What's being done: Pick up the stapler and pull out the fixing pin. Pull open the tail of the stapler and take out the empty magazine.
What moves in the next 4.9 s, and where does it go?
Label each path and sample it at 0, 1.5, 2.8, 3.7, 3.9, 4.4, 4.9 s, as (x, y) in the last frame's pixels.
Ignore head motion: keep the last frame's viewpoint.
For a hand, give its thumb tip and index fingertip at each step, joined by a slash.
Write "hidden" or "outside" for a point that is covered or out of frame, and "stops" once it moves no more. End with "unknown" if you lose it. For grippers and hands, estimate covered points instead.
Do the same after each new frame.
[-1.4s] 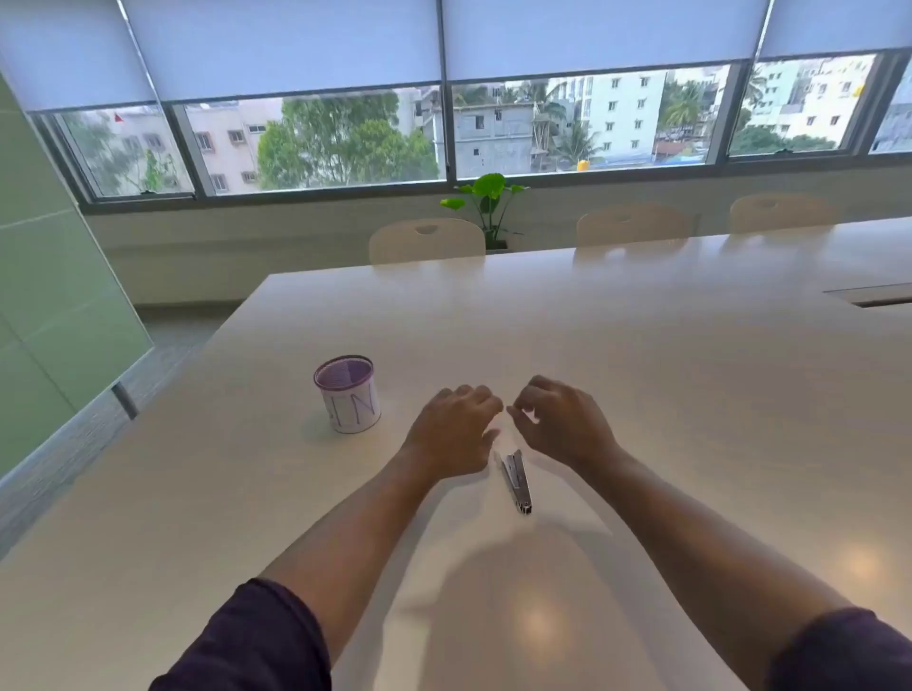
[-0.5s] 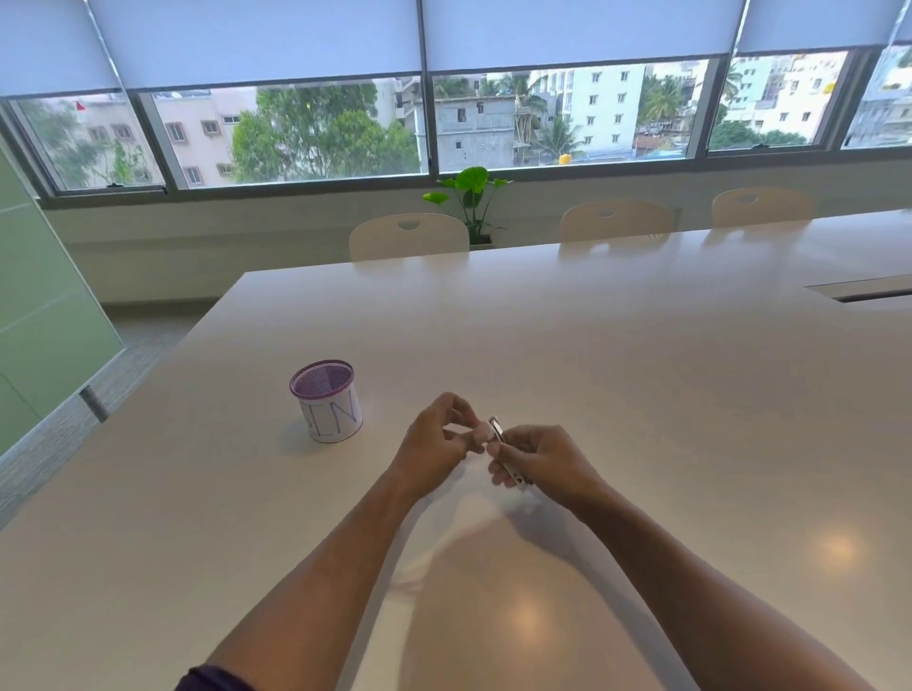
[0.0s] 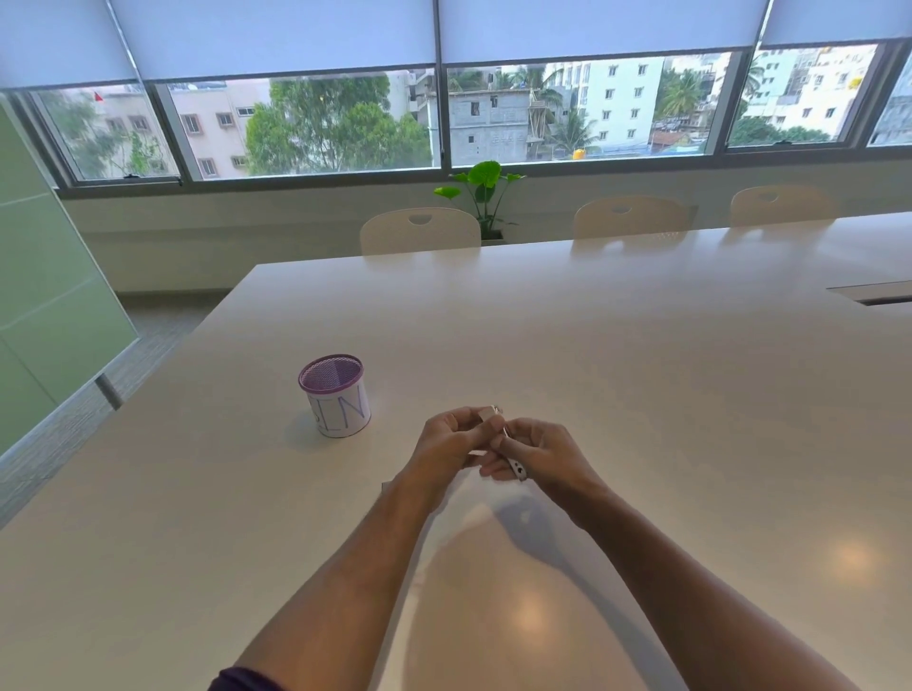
left hand: (501, 422)/(502, 418) (492, 443)/(488, 434) (472, 441)/(459, 429) (485, 460)/(532, 432) (479, 463)/(529, 433) (506, 465)/(515, 441) (493, 441)/(475, 444)
right hand: (490, 432)/(486, 445) (480, 418)/(490, 429) (538, 423)/(528, 421) (541, 433)/(523, 435) (533, 430)/(521, 434) (521, 439)/(511, 441) (536, 431)/(533, 429)

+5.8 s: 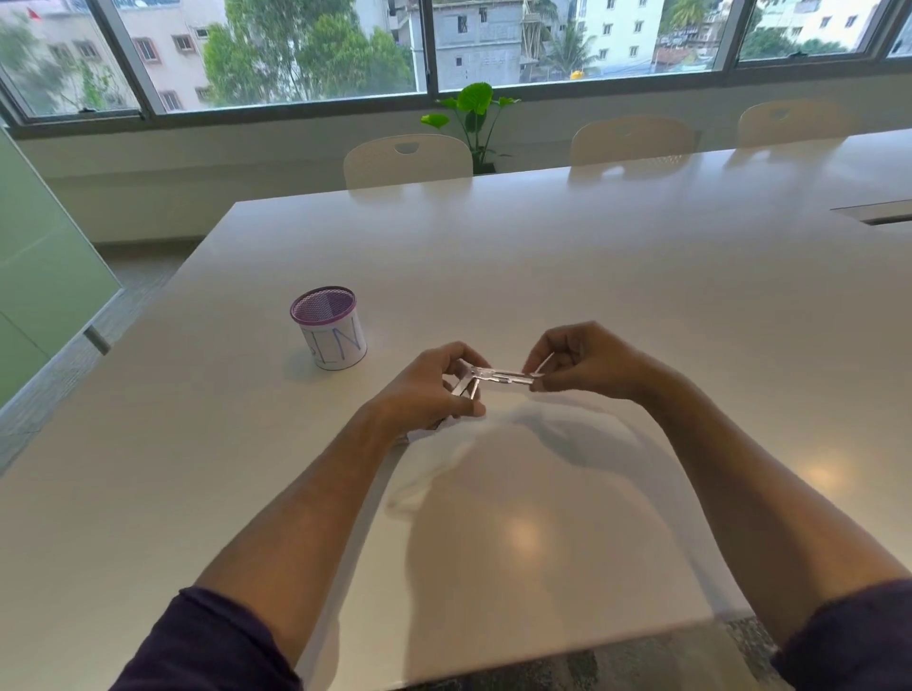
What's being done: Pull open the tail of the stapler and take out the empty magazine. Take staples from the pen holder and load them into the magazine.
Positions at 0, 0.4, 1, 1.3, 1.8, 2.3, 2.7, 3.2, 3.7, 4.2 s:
small metal stapler: (487, 376) (504, 396) (496, 388) (498, 379) (499, 388) (517, 395) stops
left hand: (482, 415)/(484, 376) (487, 416)/(498, 392) (473, 391)/(491, 376) (486, 385)/(493, 369) (481, 391)/(484, 385) (500, 386)/(491, 383) (495, 405)/(505, 406) (496, 396)/(504, 400) (521, 389)/(516, 383) (505, 382)/(504, 381)
right hand: (539, 387)/(531, 373) (547, 402)/(532, 384) (534, 389)/(526, 379) (538, 358)/(538, 357) (531, 386)/(529, 373) (524, 393)/(513, 395) (515, 407)/(507, 409) (528, 391)/(525, 392) (531, 383)/(531, 379) (562, 399)/(550, 407)

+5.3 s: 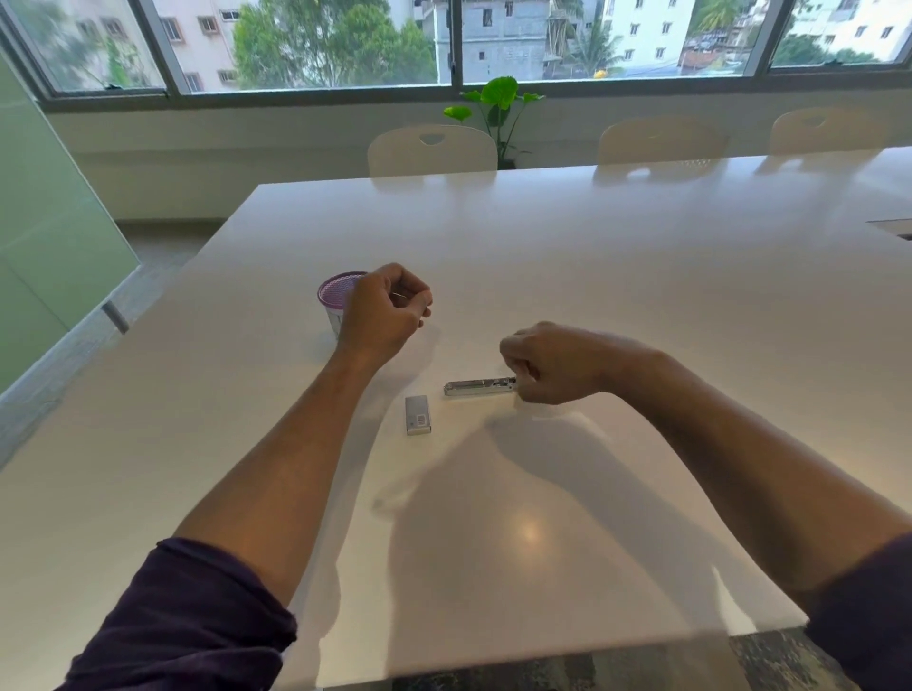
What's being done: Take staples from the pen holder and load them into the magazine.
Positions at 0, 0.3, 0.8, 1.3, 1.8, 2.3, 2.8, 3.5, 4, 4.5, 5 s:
small staple box: (418, 415) (418, 415) (418, 415) (418, 415) (419, 407) (445, 426) stops
left hand: (424, 296)/(422, 294) (349, 262)/(343, 259) (355, 287)/(348, 283) (372, 279)/(361, 279) (443, 423)/(408, 401) (440, 440)/(455, 413) (440, 446)/(443, 421) stops
right hand: (529, 381)/(533, 375) (446, 301)/(450, 291) (391, 279)/(375, 276) (396, 283)/(382, 281) (451, 383)/(432, 385) (470, 443)/(473, 418) (488, 439)/(486, 425) (479, 424)/(486, 436) (495, 404)/(500, 407) (495, 433)/(492, 432) (474, 437)/(476, 434)

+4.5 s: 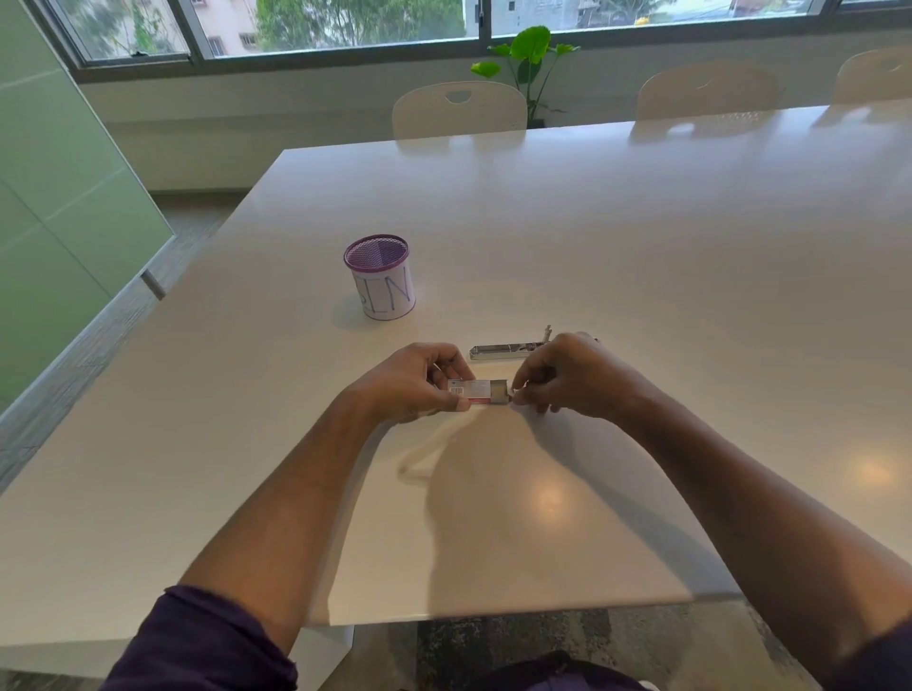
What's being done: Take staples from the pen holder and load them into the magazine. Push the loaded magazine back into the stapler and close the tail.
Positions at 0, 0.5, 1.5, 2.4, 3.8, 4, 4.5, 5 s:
small metal stapler: (524, 349) (524, 349) (524, 349) (565, 349) (553, 334) (552, 333) (556, 331) (578, 334)
small staple box: (476, 390) (475, 392) (420, 384) stops
strip of staples: hidden hidden hidden (576, 337) (557, 343) hidden hidden hidden
left hand: (465, 405)/(469, 383) (469, 407)/(469, 385) (456, 403)/(418, 372) (525, 356)/(529, 346) (534, 367)/(541, 331) (532, 368)/(541, 332) (525, 361)/(540, 327) (514, 358)/(545, 337)
right hand: (521, 396)/(517, 395) (499, 400)/(501, 396) (474, 397)/(488, 393) (576, 340)/(577, 334) (562, 341)/(556, 341) (559, 343)/(553, 344) (574, 343)/(575, 341) (593, 364)/(584, 341)

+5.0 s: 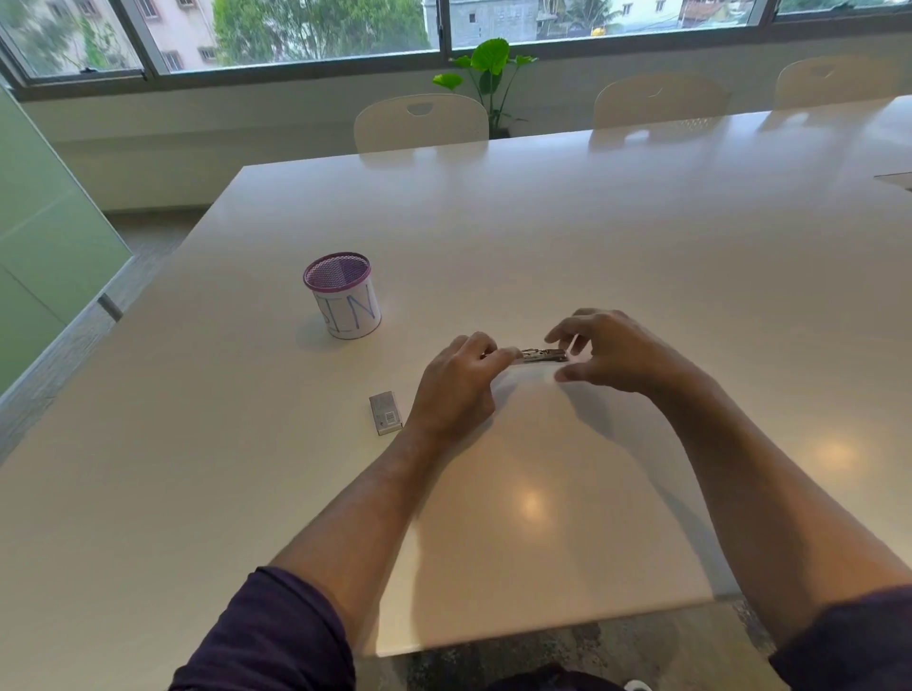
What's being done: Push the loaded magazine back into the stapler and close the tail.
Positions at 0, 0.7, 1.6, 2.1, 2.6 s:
small metal stapler: (527, 356) (499, 325) (517, 357) (511, 364) (537, 381)
left hand: (481, 372)/(510, 350) (480, 318)/(422, 298) (520, 371)/(522, 357) (518, 381)/(522, 370) (423, 380)/(416, 357)
right hand: (559, 374)/(549, 352) (554, 332)/(539, 317) (506, 332)/(517, 322) (495, 340)/(510, 353) (521, 356)/(548, 362)

